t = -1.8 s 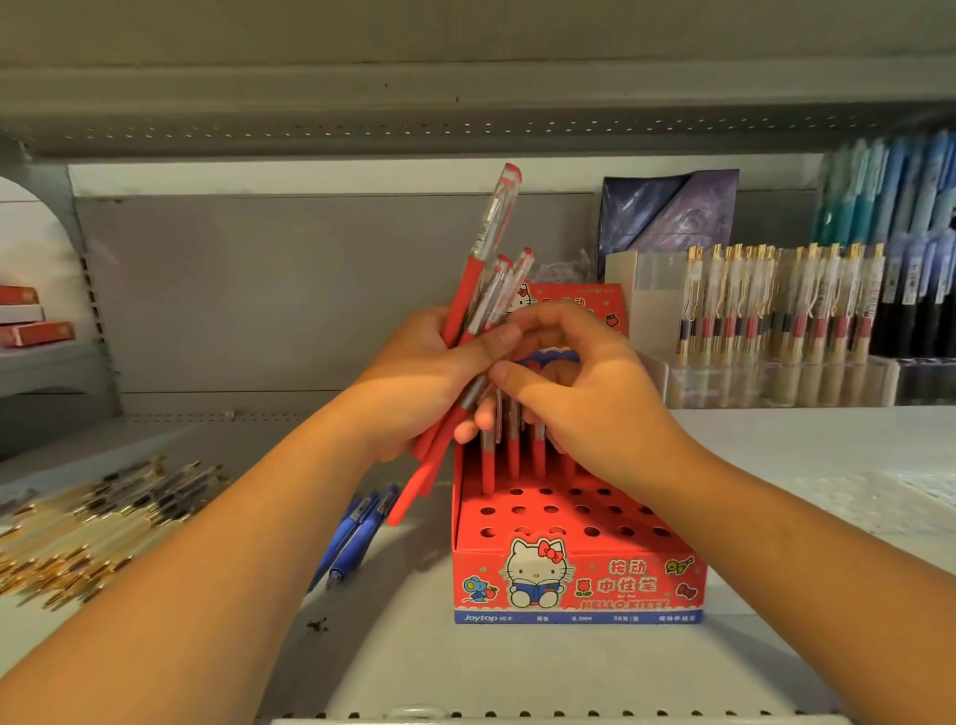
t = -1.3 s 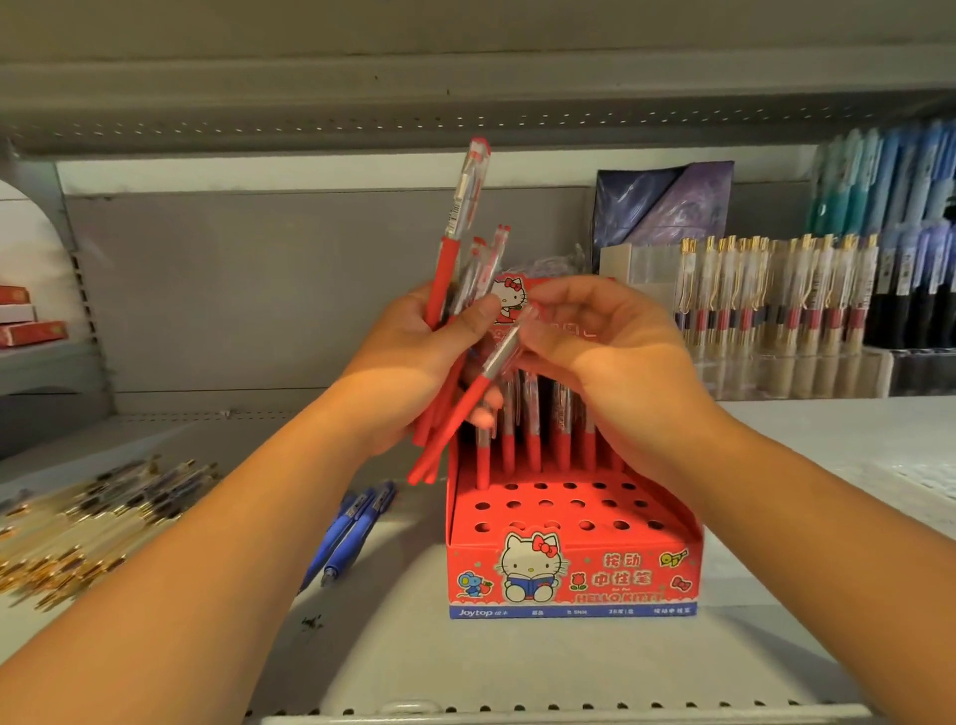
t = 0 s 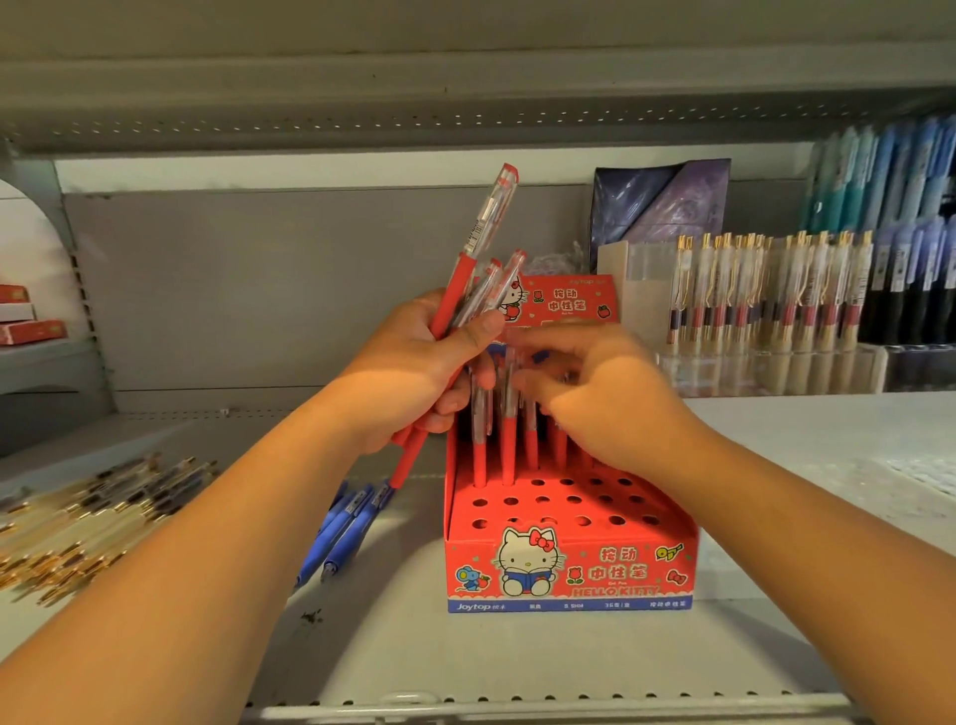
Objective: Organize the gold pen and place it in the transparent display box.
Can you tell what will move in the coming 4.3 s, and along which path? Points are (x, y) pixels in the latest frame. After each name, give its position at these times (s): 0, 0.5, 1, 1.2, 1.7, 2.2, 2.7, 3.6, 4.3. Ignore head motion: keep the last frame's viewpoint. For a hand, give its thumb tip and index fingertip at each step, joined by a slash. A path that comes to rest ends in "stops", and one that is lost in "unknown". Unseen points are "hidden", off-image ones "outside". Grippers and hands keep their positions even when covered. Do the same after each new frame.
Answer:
red pen with clear cap: (480, 329) (495, 341) (528, 342) (568, 349) (549, 403) (537, 421) stops
red pen with clear cap: hidden hidden hidden hidden (452, 428) (448, 420) (468, 405) (563, 424) (565, 428)
red pen with clear cap: hidden hidden hidden hidden hidden hidden hidden (463, 375) (507, 393)
red pen with clear cap: (465, 266) (474, 269) (483, 270) (477, 266) (477, 263) (479, 259) (477, 258) (475, 261) (521, 299)
left hand: (500, 311)/(495, 323) (522, 340)/(505, 344) (511, 312)/(506, 345) (499, 311)/(500, 328) (506, 320)/(512, 331) (514, 319)/(522, 327) (510, 312)/(525, 321) (498, 313)/(517, 323) (544, 355)/(568, 362)
right hand: (520, 368)/(495, 345) (514, 378)/(487, 375) (573, 283)/(590, 264) (591, 281)/(611, 261) (534, 341)/(554, 307) (531, 366)/(530, 366) (518, 344)/(533, 313) (546, 392)/(563, 380) (553, 328)/(552, 315)

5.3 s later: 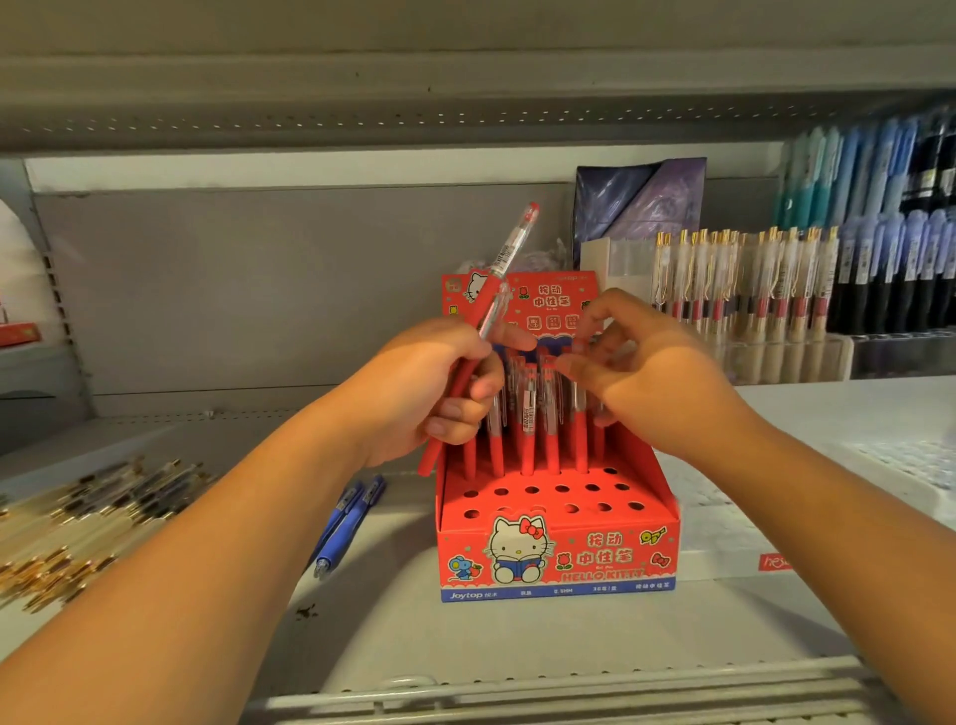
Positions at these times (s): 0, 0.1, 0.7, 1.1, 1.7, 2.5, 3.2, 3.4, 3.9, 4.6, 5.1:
red pen with clear cap: (466, 381) (473, 382) (504, 409) (562, 359) (631, 371) (610, 413) (603, 420) hidden hidden hidden hidden
red pen with clear cap: (491, 284) (494, 293) (534, 327) (489, 283) (483, 303) (529, 343) (518, 354) (491, 379) (464, 439) hidden hidden
left hand: (484, 356)/(533, 350) (496, 355)/(534, 350) (538, 385)/(572, 388) (515, 330)/(544, 327) (483, 312)/(486, 345) (529, 374)/(539, 359) (500, 354)/(484, 355) (442, 433)/(445, 421) (451, 485)/(476, 455) (247, 439)/(254, 423) outside
right hand: (557, 359)/(576, 345) (556, 360)/(579, 361) (550, 334)/(560, 310) (615, 280)/(627, 264) (657, 300)/(652, 279) (606, 372)/(592, 368) (543, 309)/(568, 253) (502, 337)/(512, 276) (465, 423)/(454, 378) (314, 411)/(311, 375) (11, 465)/(37, 464)

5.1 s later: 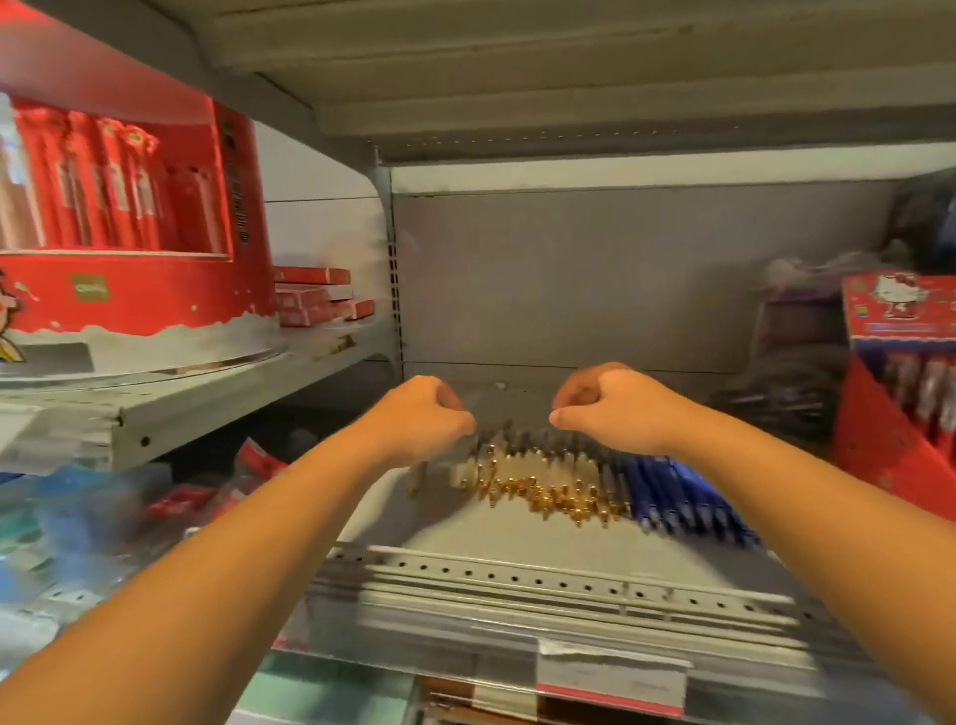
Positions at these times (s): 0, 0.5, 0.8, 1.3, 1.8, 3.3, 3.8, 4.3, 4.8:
bunch of gold pens: (490, 466) (490, 466) (485, 468) (483, 477) (465, 471) outside outside outside outside
gold pen: hidden hidden hidden (565, 463) (577, 458) outside outside outside outside
left hand: (473, 423)/(462, 425) (508, 430)/(475, 459) (524, 447)/(486, 454) (510, 455)/(494, 461) (477, 458)/(469, 441) outside outside outside outside
right hand: (546, 412)/(551, 414) (524, 441)/(538, 437) (530, 446)/(533, 440) (534, 435)/(535, 432) (547, 422)/(540, 417) outside outside outside outside

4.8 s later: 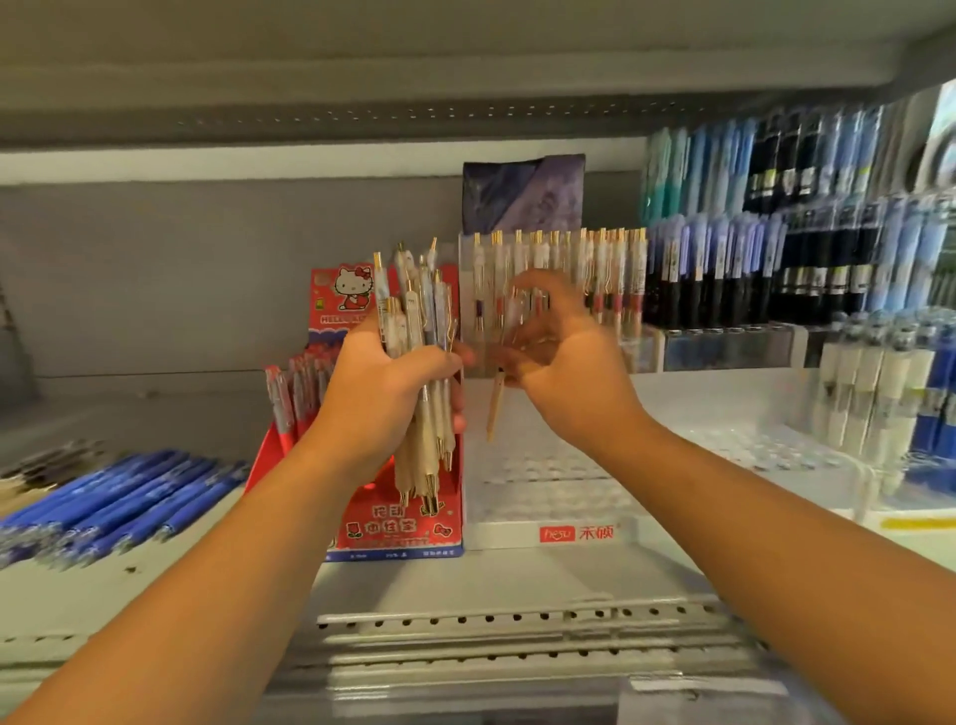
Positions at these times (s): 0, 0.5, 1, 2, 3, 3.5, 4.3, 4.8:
bunch of gold pens: (417, 381) (422, 395) (427, 402) (439, 409) (434, 410) (438, 413) (436, 419) (439, 421)
gold pen: (503, 363) (476, 416) stops
gold pen: hidden hidden (452, 384) (478, 375) (504, 410) (496, 415) stops
gold pen: hidden hidden hidden hidden hidden (446, 415) (556, 343) (514, 412)
left hand: (456, 359)/(461, 342) (458, 374)/(456, 350) (467, 374)/(466, 333) (475, 373)/(471, 335) (475, 375)/(469, 331) (483, 380)/(484, 350) (469, 386)/(471, 359) (477, 381)/(477, 358)
right hand: (497, 353)/(506, 282) (503, 390)/(463, 340) (449, 343)/(453, 330) (473, 335)/(471, 327) (503, 373)/(505, 359) (463, 365)/(473, 331) (597, 294)/(606, 265) (529, 375)/(512, 349)

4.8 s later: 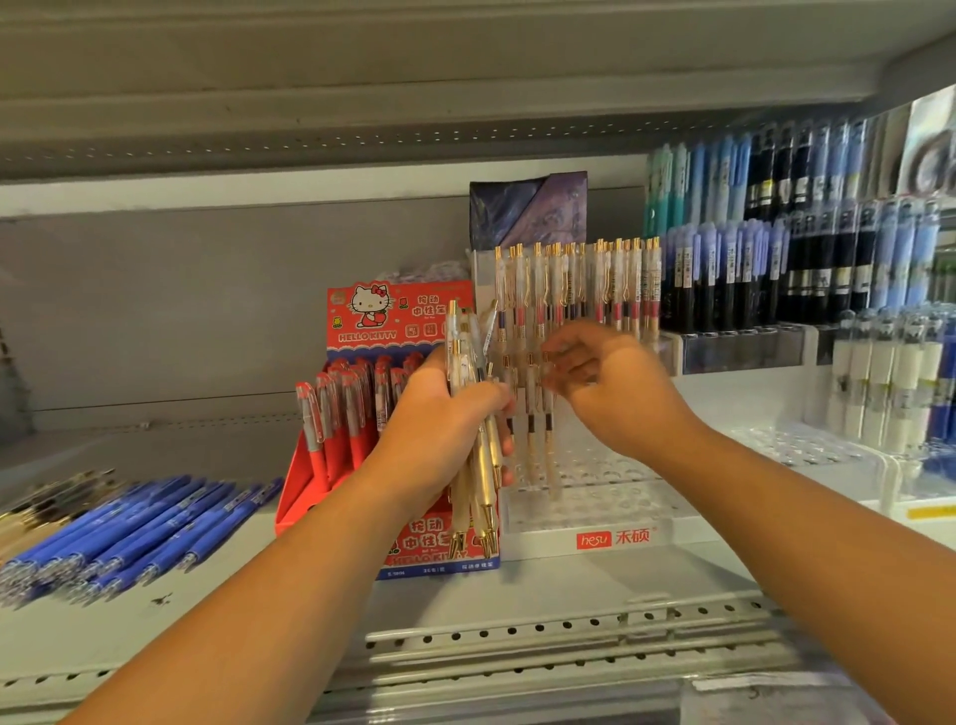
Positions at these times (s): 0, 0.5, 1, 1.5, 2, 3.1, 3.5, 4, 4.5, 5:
gold pen: hidden (503, 378) (511, 393) (538, 383) (572, 387) (571, 419) stops
gold pen: hidden hidden hidden hidden hidden (516, 371) (586, 333) (605, 374) (589, 415) hidden
left hand: (509, 389)/(508, 367) (537, 388)/(524, 338) (526, 376)/(531, 334) (520, 383)/(527, 353) (518, 380)/(529, 364) (528, 389)/(530, 372) (520, 387)/(527, 364) (513, 388)/(517, 383) (516, 383)/(517, 354) (507, 370)/(507, 341)
right hand: (554, 383)/(538, 358) (519, 339)/(522, 332) (513, 356)/(509, 358) (541, 335)/(550, 322) (573, 367)/(570, 323) (535, 325)/(530, 306) (619, 287)/(624, 286) (602, 327)/(611, 316) (574, 364)/(578, 362) (509, 397)/(502, 364)

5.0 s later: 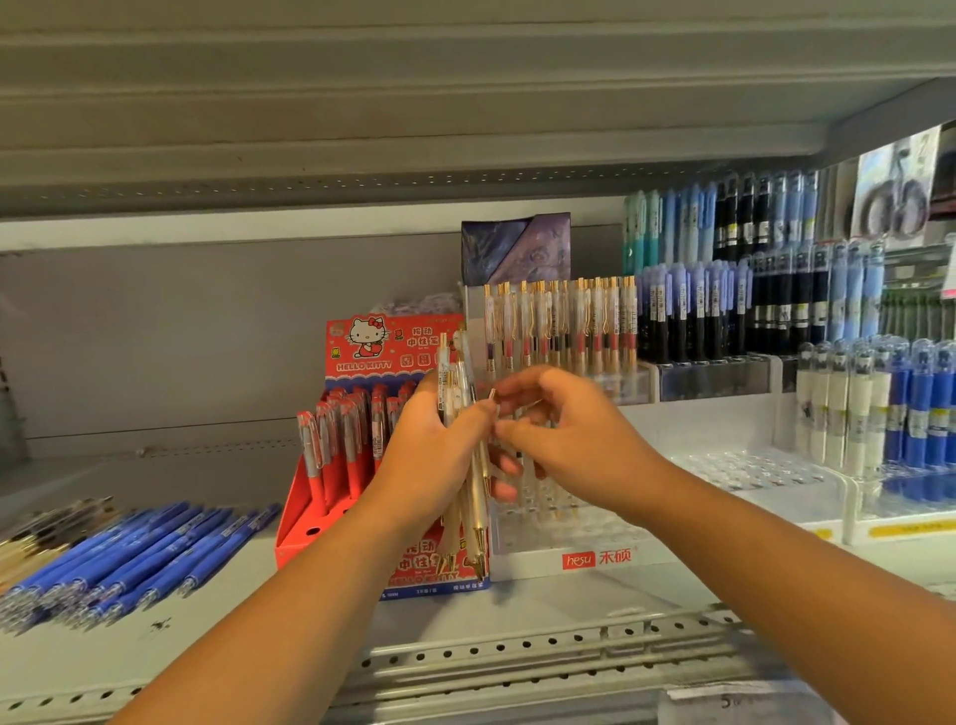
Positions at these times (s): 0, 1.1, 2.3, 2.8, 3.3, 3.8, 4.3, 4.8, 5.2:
bunch of gold pens: (463, 451) (513, 436) (534, 482) (517, 476) (520, 477) (520, 477) (535, 485) (495, 463) (507, 470)
gold pen: (484, 456) (634, 393) (670, 451) stops
gold pen: hidden hidden (624, 417) (677, 394) (661, 416) (647, 446) stops
gold pen: hidden hidden hidden hidden hidden hidden (557, 491) (573, 461) (649, 387)
left hand: (495, 399)/(495, 372) (535, 387)/(537, 370) (578, 431)/(581, 402) (549, 422)/(541, 413) (555, 422)/(548, 416) (557, 424)/(553, 412) (577, 429)/(585, 422) (512, 395)/(516, 398) (535, 406)/(546, 411)
right hand: (497, 424)/(491, 394) (632, 351)/(641, 323) (576, 386)/(584, 354) (629, 357)/(660, 323) (613, 378)/(636, 356) (613, 392)/(613, 369) (564, 464)/(556, 424) (597, 412)/(589, 383) (662, 345)/(675, 319)

